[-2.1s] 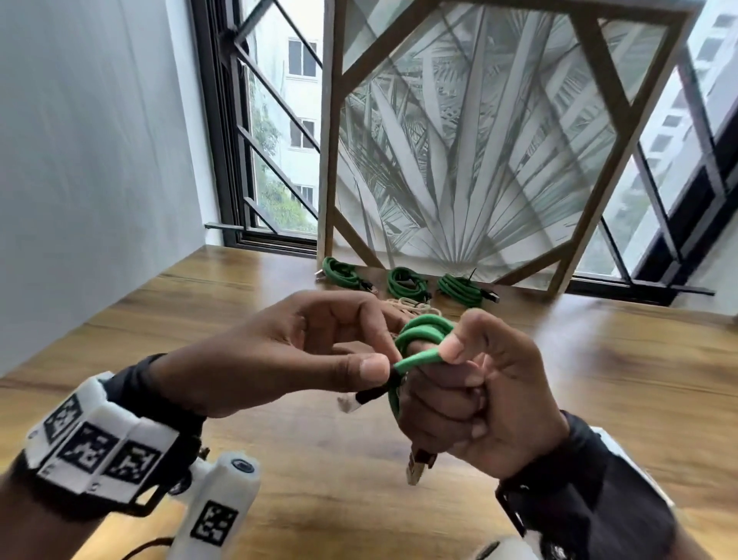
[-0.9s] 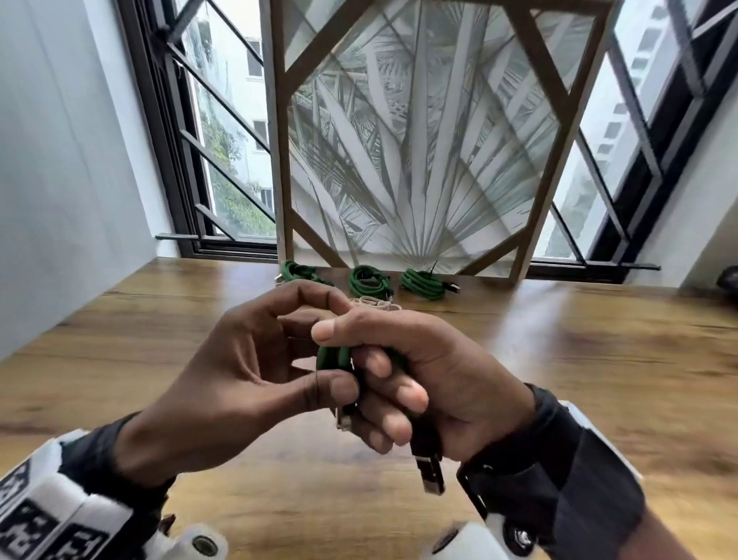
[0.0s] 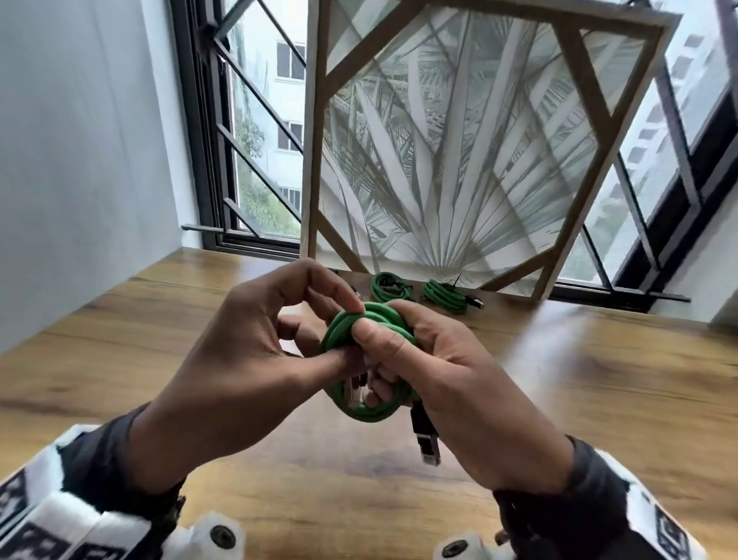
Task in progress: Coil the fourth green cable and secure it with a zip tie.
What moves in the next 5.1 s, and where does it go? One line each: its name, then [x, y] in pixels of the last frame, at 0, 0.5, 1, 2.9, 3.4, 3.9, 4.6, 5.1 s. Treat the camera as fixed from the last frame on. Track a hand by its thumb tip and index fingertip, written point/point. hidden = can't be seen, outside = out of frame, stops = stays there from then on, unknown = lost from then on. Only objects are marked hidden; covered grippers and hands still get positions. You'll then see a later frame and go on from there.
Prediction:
green coiled cable: [369, 361] [358, 362] [356, 383] hidden [371, 326] [338, 304] [358, 329] [380, 352]
black zip tie: hidden hidden hidden hidden hidden [379, 304] [407, 333] [431, 358]
left hand: [379, 369]/[362, 320] [365, 356]/[361, 300] [373, 305]/[390, 352] unknown
right hand: [365, 330]/[351, 339] [369, 353]/[348, 343] [355, 355]/[345, 355] outside [635, 407]/[630, 379] [393, 311]/[390, 308] [384, 370]/[375, 371] [399, 339]/[367, 341]

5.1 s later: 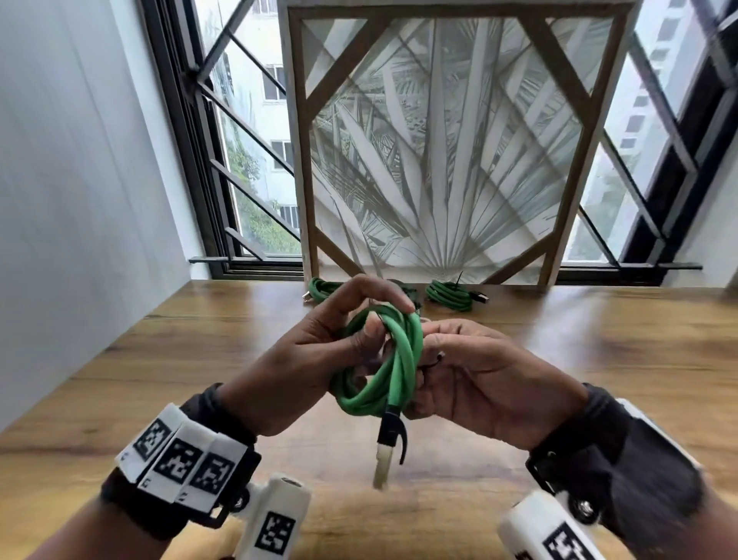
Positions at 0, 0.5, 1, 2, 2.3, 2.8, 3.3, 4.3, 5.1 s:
green coiled cable: [378, 363] [369, 364] [357, 333] [359, 356] [357, 359] [359, 357] [362, 360] [365, 361] [371, 366]
black zip tie: [431, 361] [398, 318] [385, 290] [390, 304] [388, 311] [391, 305] [394, 303] [398, 300] [402, 301]
left hand: [389, 318]/[409, 307] [386, 319]/[378, 332] [361, 281]/[376, 298] [378, 311]/[372, 325] [378, 311]/[380, 323] [378, 309]/[374, 323] [381, 306]/[382, 324] [388, 308]/[390, 320] [390, 305]/[396, 328]
right hand: [397, 348]/[369, 352] [397, 344]/[385, 346] [407, 324]/[390, 309] [405, 316]/[403, 315] [403, 320]/[399, 318] [408, 315]/[401, 315] [411, 310]/[401, 309] [417, 310]/[401, 310] [421, 316]/[405, 313]

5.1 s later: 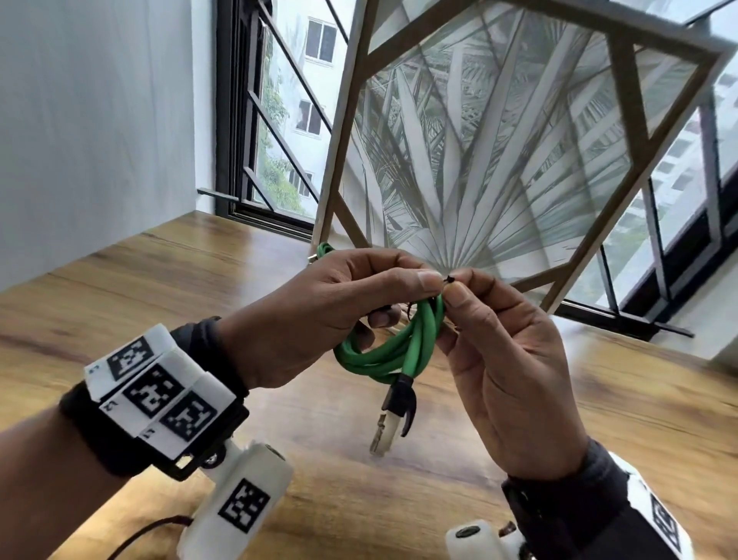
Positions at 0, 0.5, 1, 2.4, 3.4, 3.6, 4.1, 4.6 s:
green coiled cable: [394, 339] [399, 339] [397, 338] [402, 339] [403, 349] [404, 348] [388, 356] [375, 368]
black zip tie: [446, 281] [450, 278] [449, 278] [449, 281] [451, 297] [457, 293] [448, 317] hidden
left hand: [430, 282]/[432, 307] [432, 277]/[437, 301] [432, 279]/[435, 304] [438, 282]/[436, 310] [436, 299]/[437, 316] [433, 307]/[445, 305] [441, 310]/[430, 329] [400, 331]/[421, 338]
right hand: [463, 302]/[447, 294] [463, 294]/[452, 289] [462, 293]/[451, 290] [469, 295]/[451, 291] [458, 301]/[463, 306] [467, 301]/[467, 312] [465, 309]/[472, 325] [405, 354]/[415, 360]

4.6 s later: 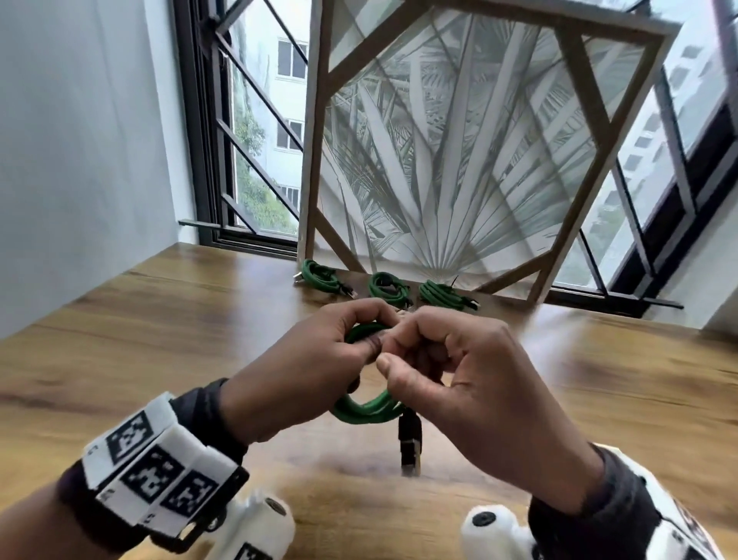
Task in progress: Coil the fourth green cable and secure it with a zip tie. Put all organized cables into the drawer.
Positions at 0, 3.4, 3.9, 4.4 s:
green coiled cable: [369, 379] [269, 297] stops

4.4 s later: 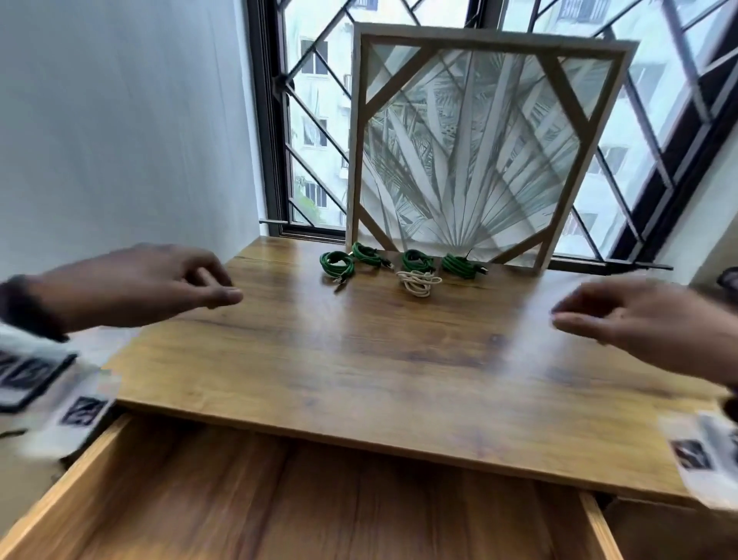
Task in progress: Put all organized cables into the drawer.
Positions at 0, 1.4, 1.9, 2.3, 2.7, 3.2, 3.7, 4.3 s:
green coiled cable: [337, 266] [293, 303] [155, 546] [172, 533] [206, 494] stops
green coiled cable: [369, 255] [369, 255] [369, 255] [369, 255] [369, 255] [371, 253] [370, 269] [358, 335]
green coiled cable: [417, 262] [417, 262] [417, 262] [417, 262] [417, 262] [417, 258] [417, 272] [407, 336]
green coiled cable: [461, 267] [461, 267] [461, 267] [461, 267] [461, 267] [440, 259] hidden hidden
white coiled cable: [419, 282] [362, 338] [255, 545] [244, 512] [274, 485] stops
black zip tie: hidden [309, 288] [275, 352] [243, 411] [206, 480] stops
left hand: [251, 296]/[243, 288] [292, 312]/[280, 307] [156, 538]/[156, 518] [176, 499]/[181, 491] [309, 341]/[297, 322] [368, 255]/[371, 237] [369, 270]/[359, 269] [345, 352]/[334, 341]
right hand: [536, 314]/[539, 313] [359, 366]/[359, 353] outside/[256, 541] [266, 529]/[263, 493] [416, 318]/[428, 324] [428, 269]/[432, 251] [426, 289]/[423, 280] [423, 358]/[418, 347]

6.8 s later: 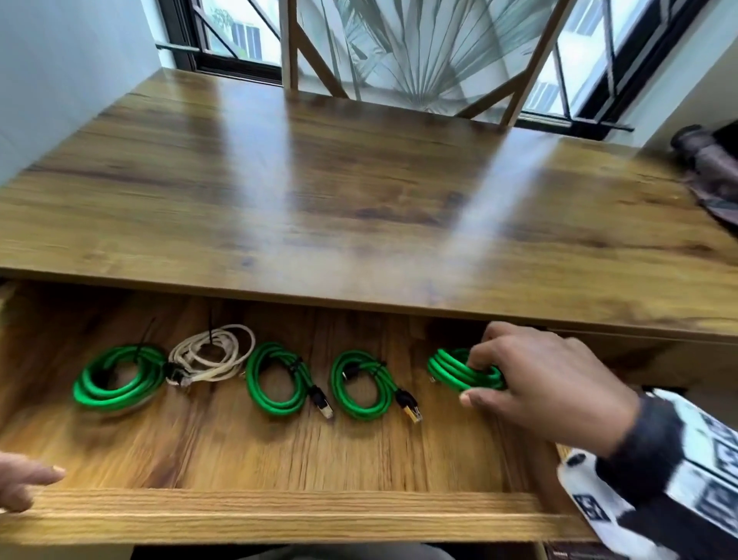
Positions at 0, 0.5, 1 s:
wooden drawer: [288, 421] [291, 407] [295, 380]

